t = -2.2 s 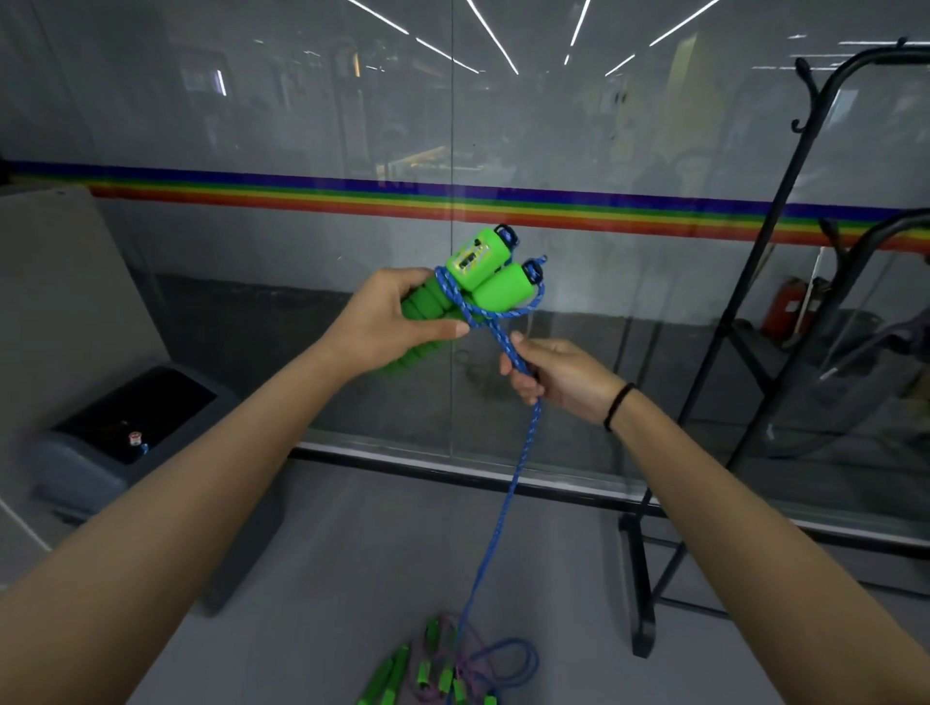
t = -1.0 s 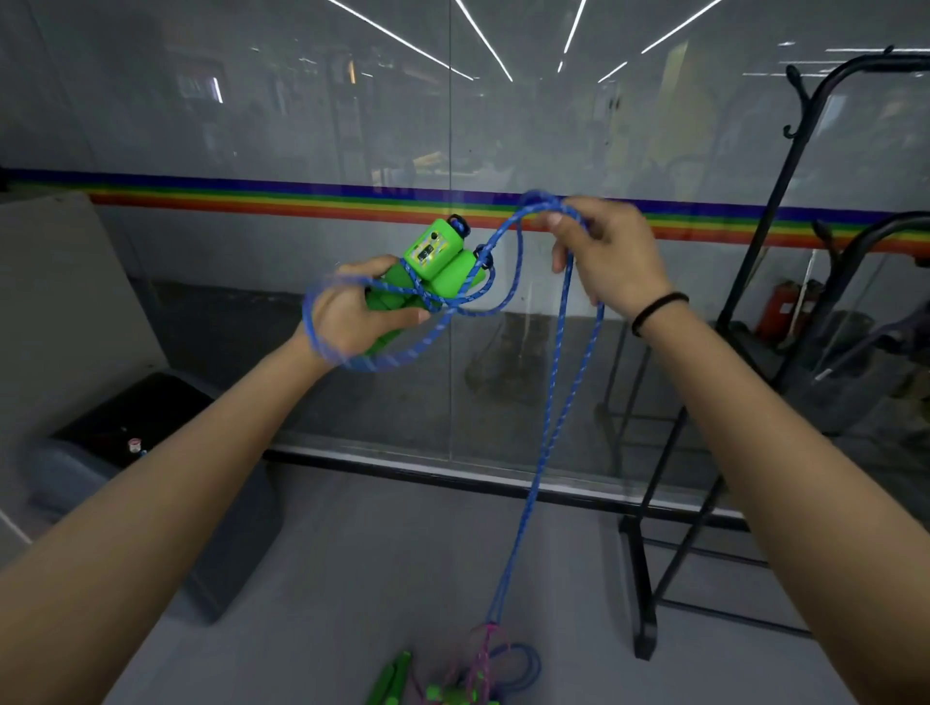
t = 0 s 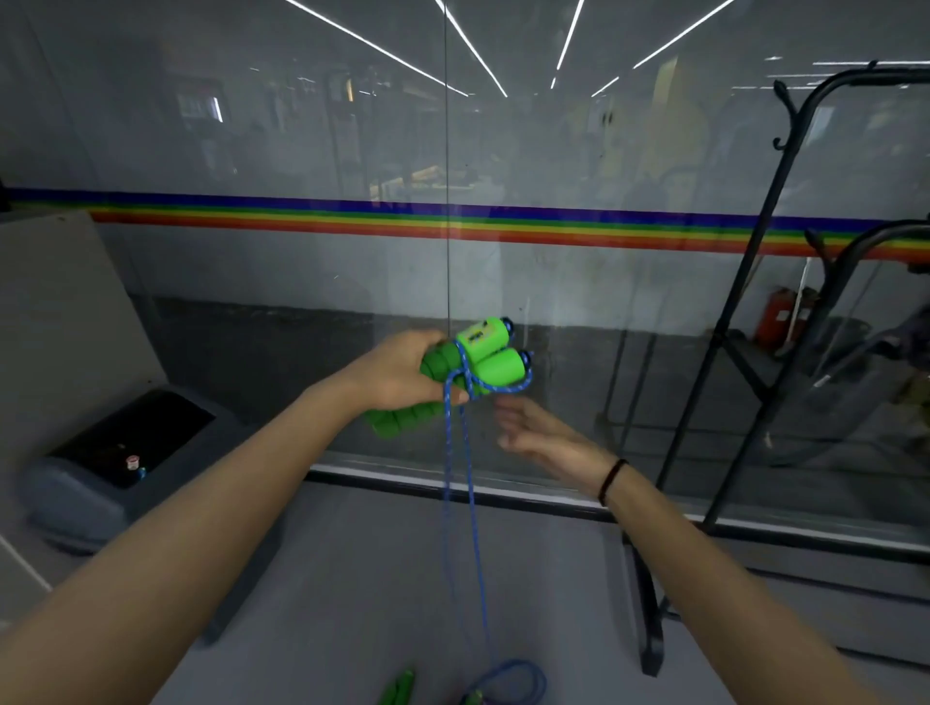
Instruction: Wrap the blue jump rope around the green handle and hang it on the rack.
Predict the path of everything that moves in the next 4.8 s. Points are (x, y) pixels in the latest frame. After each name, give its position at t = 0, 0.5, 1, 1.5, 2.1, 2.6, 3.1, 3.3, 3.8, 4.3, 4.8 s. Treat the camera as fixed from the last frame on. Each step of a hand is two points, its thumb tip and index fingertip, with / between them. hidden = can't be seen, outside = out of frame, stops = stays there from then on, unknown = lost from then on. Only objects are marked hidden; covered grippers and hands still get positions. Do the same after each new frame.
blue jump rope with green handles: (459, 372) (439, 410) (476, 459) (467, 406) (503, 467) (486, 441) (472, 403) (481, 442) (466, 472) (410, 321) (458, 470)
left hand: (466, 398)/(466, 362) (430, 441)/(424, 412) (464, 486)/(462, 448) (476, 433)/(469, 380) (496, 503)/(497, 449) (472, 494)/(496, 446) (470, 428)/(452, 385) (469, 456)/(469, 418) (439, 511)/(455, 483) (436, 350)/(401, 321) (431, 508)/(452, 469)
right hand: (490, 445)/(485, 408) (464, 464)/(482, 487) (478, 412)/(485, 418) (489, 465)/(492, 475) (493, 428)/(506, 411) (508, 429)/(512, 448) (497, 451)/(518, 463) (489, 438)/(494, 428) (474, 413)/(484, 432) (453, 456)/(456, 473) (465, 428)/(470, 416)

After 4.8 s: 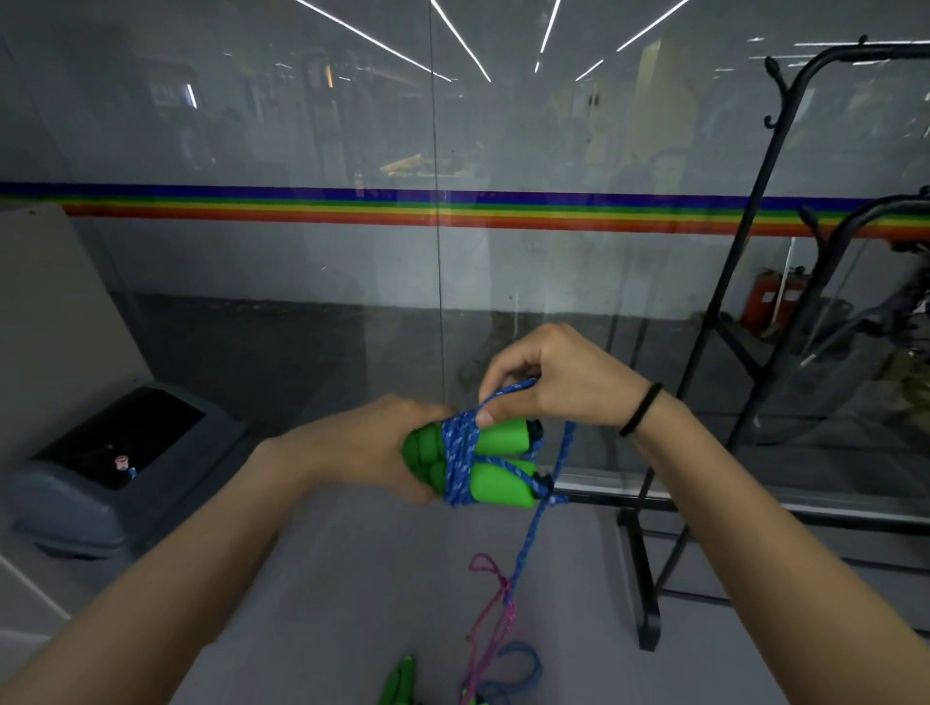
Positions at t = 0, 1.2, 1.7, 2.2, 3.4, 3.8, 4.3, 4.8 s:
blue jump rope with green handles: (465, 458) (487, 399) (378, 423) (375, 395) (481, 471) (512, 456) (476, 417) (529, 529)
pink jump rope with green handles: (491, 625) (459, 649) (528, 487) (560, 542) hidden hidden hidden hidden
left hand: (438, 497)/(459, 457) (506, 456)/(514, 392) (418, 464)/(402, 424) (418, 432)/(399, 403) (462, 488)/(465, 464) (499, 530)/(504, 488) (478, 471)/(461, 450) (491, 580)/(504, 547)
right hand: (471, 415)/(476, 403) (469, 634)/(469, 631) (515, 414)/(517, 425) (527, 476)/(527, 485) (482, 508)/(490, 502) (521, 403)/(526, 420) (481, 465)/(497, 456) (473, 485)/(510, 486)

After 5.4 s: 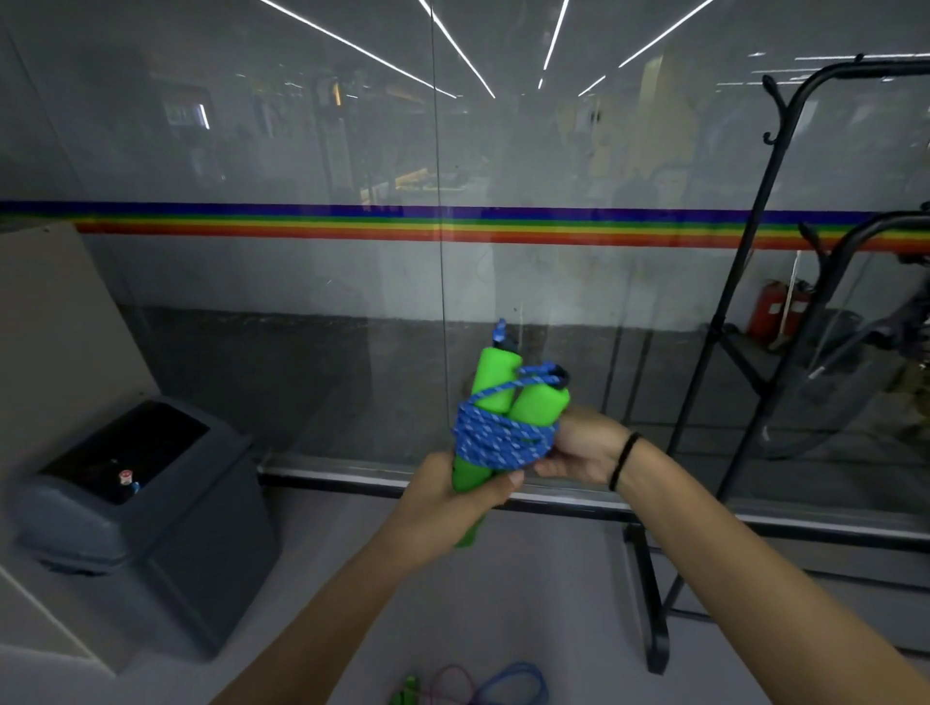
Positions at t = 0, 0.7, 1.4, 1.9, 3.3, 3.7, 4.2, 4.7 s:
blue jump rope with green handles: (501, 433) (477, 389) (485, 409) (482, 415) (468, 431) (471, 468) (454, 456) (460, 474)
left hand: (526, 476)/(510, 496) (507, 417)/(524, 419) (490, 392)/(528, 424) (496, 421)/(517, 437) (486, 430)/(509, 467) (470, 465)/(496, 508) (468, 531)/(512, 504) (515, 524)/(512, 499)
right hand: (506, 424)/(505, 433) (524, 375)/(528, 410) (511, 409)/(522, 387) (499, 420)/(510, 407) (506, 444)/(504, 421) (535, 462)/(535, 452) (510, 424)/(510, 428) (478, 447)/(483, 432)

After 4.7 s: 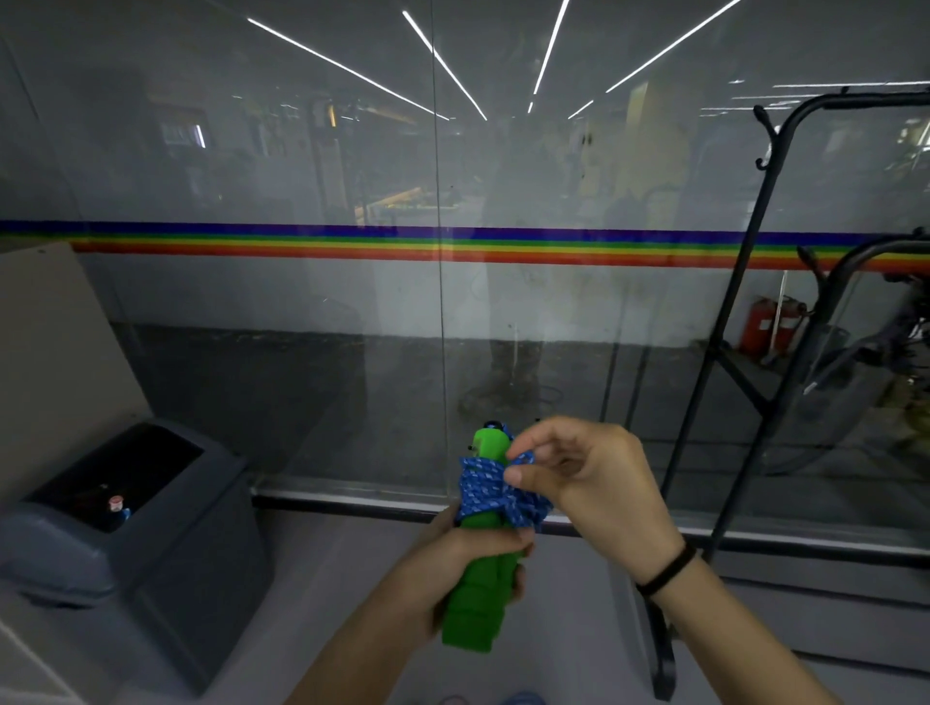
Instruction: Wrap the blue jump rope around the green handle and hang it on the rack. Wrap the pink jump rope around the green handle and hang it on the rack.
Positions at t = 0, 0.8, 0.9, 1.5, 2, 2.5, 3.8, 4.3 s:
blue jump rope with green handles: (493, 512) (497, 557) (493, 550) (585, 511) (725, 413) (766, 338) (771, 348) (771, 348)
left hand: (539, 558)/(532, 529) (512, 540)/(493, 510) (517, 530)/(485, 476) (597, 466)/(593, 461) (727, 381)/(732, 373) (765, 316)/(762, 311) (579, 476)/(583, 480) (476, 703)/(487, 701)
right hand: (499, 478)/(506, 464) (481, 470)/(489, 458) (487, 467)/(493, 454) (608, 455)/(603, 445) (751, 370)/(750, 366) (792, 310)/(792, 306) (633, 468)/(629, 469) outside

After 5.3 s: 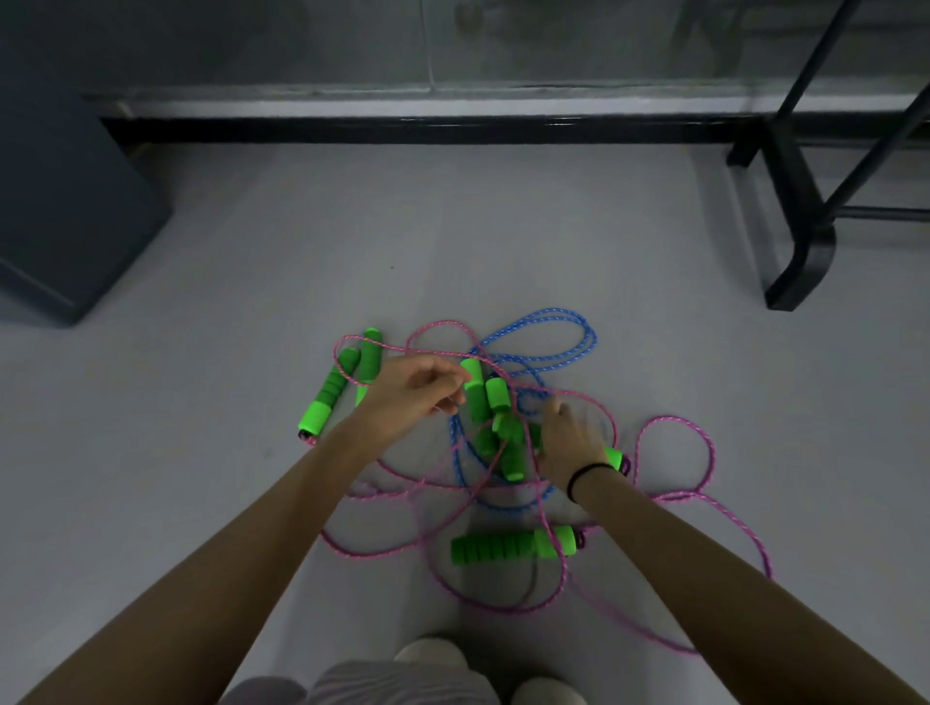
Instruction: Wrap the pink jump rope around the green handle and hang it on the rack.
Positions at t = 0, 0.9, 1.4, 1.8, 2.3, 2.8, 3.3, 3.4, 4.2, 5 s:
pink jump rope with green handles: (545, 501) (590, 505) (594, 249) (551, 205) hidden hidden hidden hidden hidden hidden
left hand: (454, 378)/(469, 380) (485, 395)/(498, 399) (482, 352)/(497, 357) (487, 267)/(509, 259) unknown
right hand: (548, 447)/(549, 407) (582, 485)/(579, 472) (544, 257)/(546, 252) (500, 220)/(503, 219) unknown

